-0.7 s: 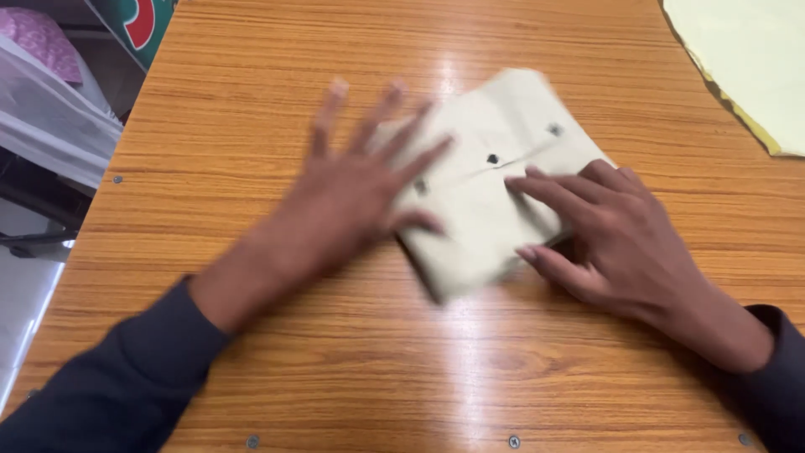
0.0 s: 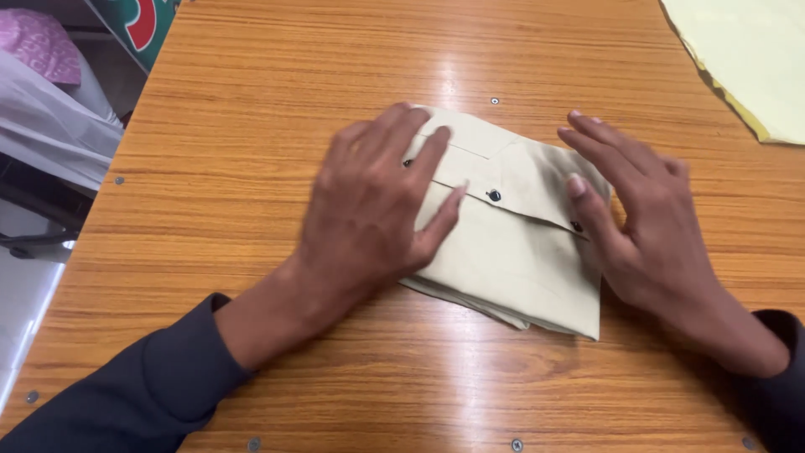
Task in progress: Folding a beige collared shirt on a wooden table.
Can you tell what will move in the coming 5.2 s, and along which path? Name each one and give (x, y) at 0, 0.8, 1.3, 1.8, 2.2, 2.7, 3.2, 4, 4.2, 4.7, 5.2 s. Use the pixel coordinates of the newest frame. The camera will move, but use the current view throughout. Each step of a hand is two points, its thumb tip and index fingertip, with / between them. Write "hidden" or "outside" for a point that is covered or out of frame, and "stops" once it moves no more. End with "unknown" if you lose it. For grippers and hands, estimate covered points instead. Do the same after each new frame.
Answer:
beige collared shirt: (497, 220) (466, 199) (474, 202) (477, 204) (459, 185) (461, 172) (482, 136) (462, 182) (463, 182) (453, 185) (456, 174)
left hand: (451, 187)/(428, 140) (456, 198)/(421, 119) (459, 206)/(413, 122) (415, 165)/(346, 105) (392, 148)/(314, 77) (397, 144)/(381, 105) (397, 152)/(390, 64) (338, 182)/(385, 172) (388, 188)/(415, 135) (424, 200)/(417, 131) (412, 170)/(411, 134)
right hand: (563, 197)/(562, 136) (480, 195)/(508, 125) (485, 213)/(529, 129) (538, 170)/(580, 97) (549, 181)/(608, 116) (549, 179)/(581, 115) (567, 195)/(560, 134) (607, 174)/(568, 185) (565, 170)/(550, 120) (552, 202)/(555, 171) (552, 169)/(549, 146)

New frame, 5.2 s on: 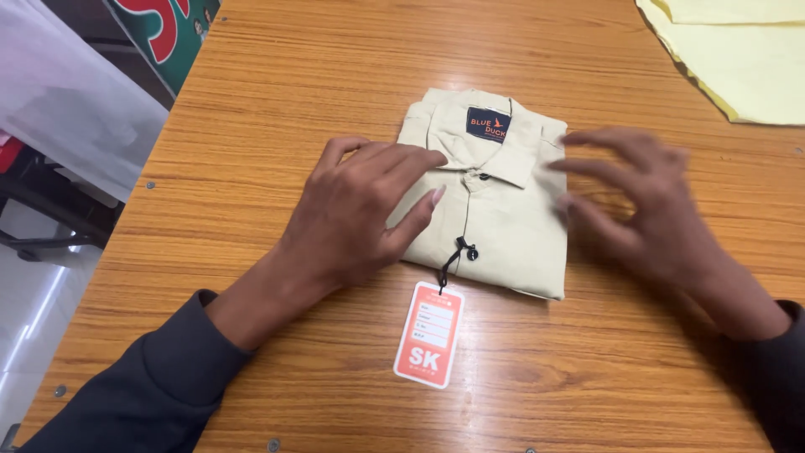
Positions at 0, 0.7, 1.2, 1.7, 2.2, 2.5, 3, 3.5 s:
beige collared shirt: (478, 195) (509, 245) (513, 241) (512, 244) (509, 238) (509, 244) (510, 244) (516, 244)
left hand: (438, 191)/(437, 157) (435, 206)/(426, 166) (428, 166)/(434, 151) (444, 189)/(443, 158) (492, 264)/(483, 174) (492, 291)/(494, 181) (487, 340)/(512, 220) (478, 284)/(492, 202)
right hand: (571, 192)/(567, 169) (552, 216)/(550, 170) (567, 179)/(573, 140) (568, 188)/(574, 151) (522, 246)/(534, 158) (539, 242)/(550, 151) (529, 292)/(525, 179) (538, 267)/(523, 178)

